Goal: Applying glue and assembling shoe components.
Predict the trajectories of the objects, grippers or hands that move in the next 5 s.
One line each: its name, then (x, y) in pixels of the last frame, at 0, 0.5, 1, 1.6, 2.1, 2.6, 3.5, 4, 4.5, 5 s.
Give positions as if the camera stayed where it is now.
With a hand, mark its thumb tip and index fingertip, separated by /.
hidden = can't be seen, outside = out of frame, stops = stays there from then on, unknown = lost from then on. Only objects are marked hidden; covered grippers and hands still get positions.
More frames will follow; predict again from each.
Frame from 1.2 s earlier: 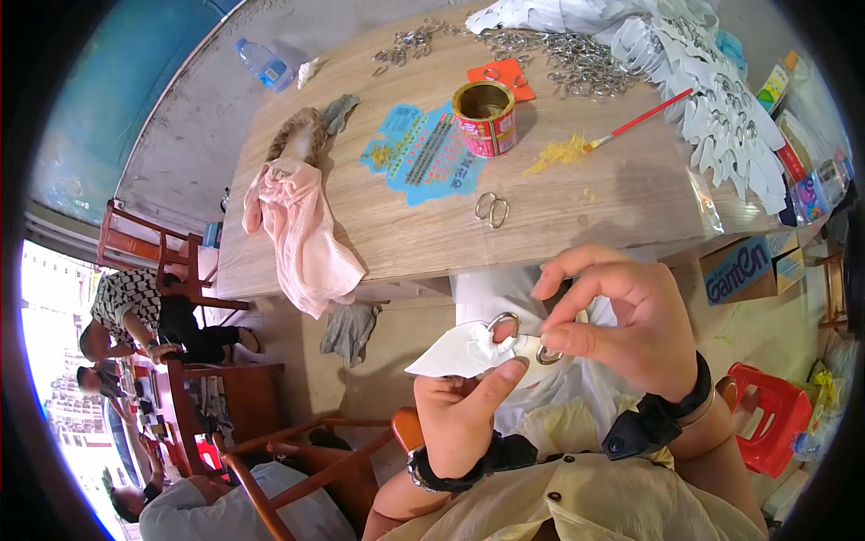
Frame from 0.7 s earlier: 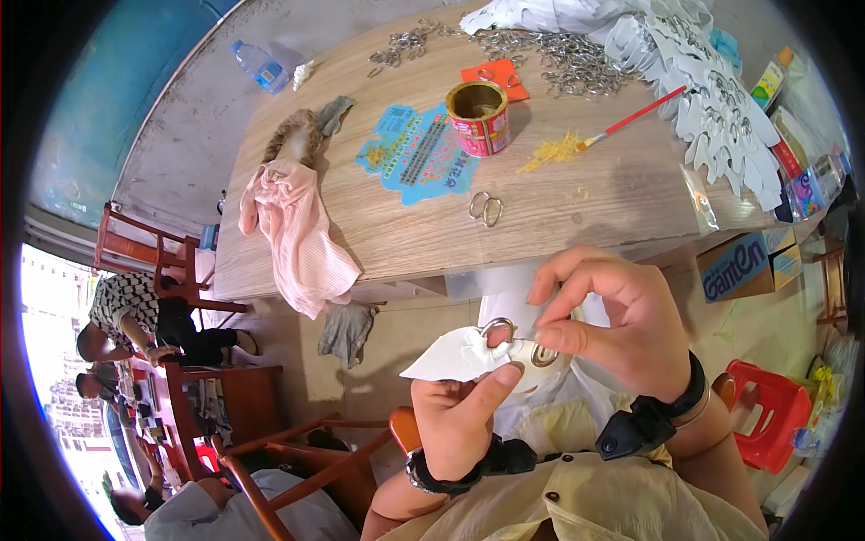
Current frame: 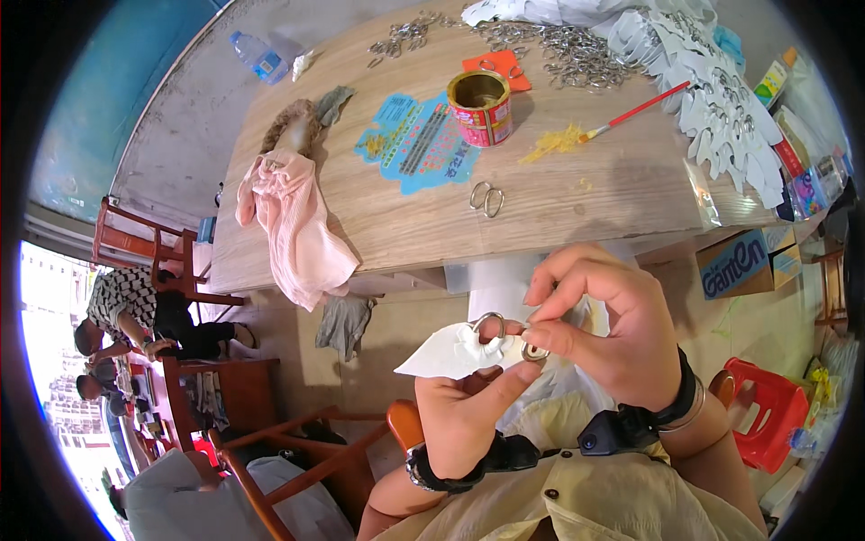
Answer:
white leather shoe upper: (484, 352) (485, 354) (513, 353) (535, 373) (524, 367) (509, 345) (484, 347) (489, 334) (490, 327) (489, 324)
oval metal ring: (535, 352) (535, 354) (551, 352) (572, 377) (566, 369) (560, 348) (525, 332) (538, 323) stops
left hand: (528, 375)/(498, 326) (526, 373)/(501, 331) (537, 380)/(519, 330) (558, 400)/(540, 348) (552, 382)/(541, 338) (541, 368)/(526, 330) (525, 358)/(493, 321) (531, 350)/(502, 307) (526, 356)/(505, 308) (523, 346)/(505, 312)
right hand: (530, 338)/(549, 322) (531, 343)/(547, 320) (569, 340)/(556, 342) (576, 384)/(536, 370) (576, 364)/(570, 351) (587, 344)/(576, 338) (547, 341)/(550, 324) (552, 335)/(562, 330) (553, 341)/(558, 337) (560, 353)/(562, 341)

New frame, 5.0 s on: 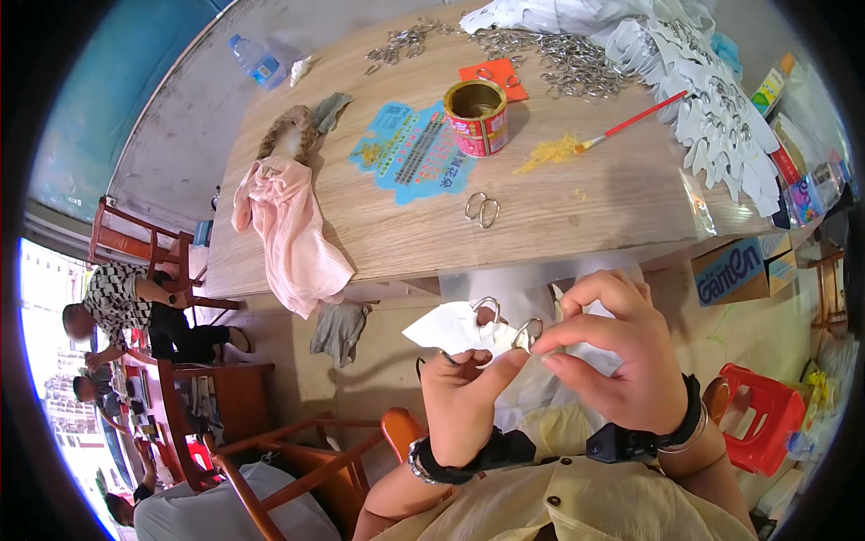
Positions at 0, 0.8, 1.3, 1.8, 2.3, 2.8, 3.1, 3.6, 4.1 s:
white leather shoe upper: (482, 334) (479, 348) (468, 342) (477, 348) (497, 354) (510, 334) (518, 286) (517, 294) (512, 297)
oval metal ring: (528, 334) (526, 341) (518, 336) (519, 332) (512, 337) (497, 357) (523, 325) (528, 330) (517, 335)
left hand: (516, 356)/(499, 322) (516, 366)/(493, 330) (509, 360)/(486, 327) (513, 360)/(483, 327) (508, 357)/(492, 347) (505, 361)/(484, 356) (532, 369)/(513, 327) (529, 369)/(536, 351) (508, 341)/(521, 371)
right hand: (553, 364)/(555, 352) (535, 351)/(548, 341) (523, 356)/(535, 347) (520, 358)/(531, 351) (511, 364)/(519, 361) (493, 380)/(502, 373) (524, 348)/(535, 339) (559, 352)/(557, 340) (550, 356)/(543, 343)

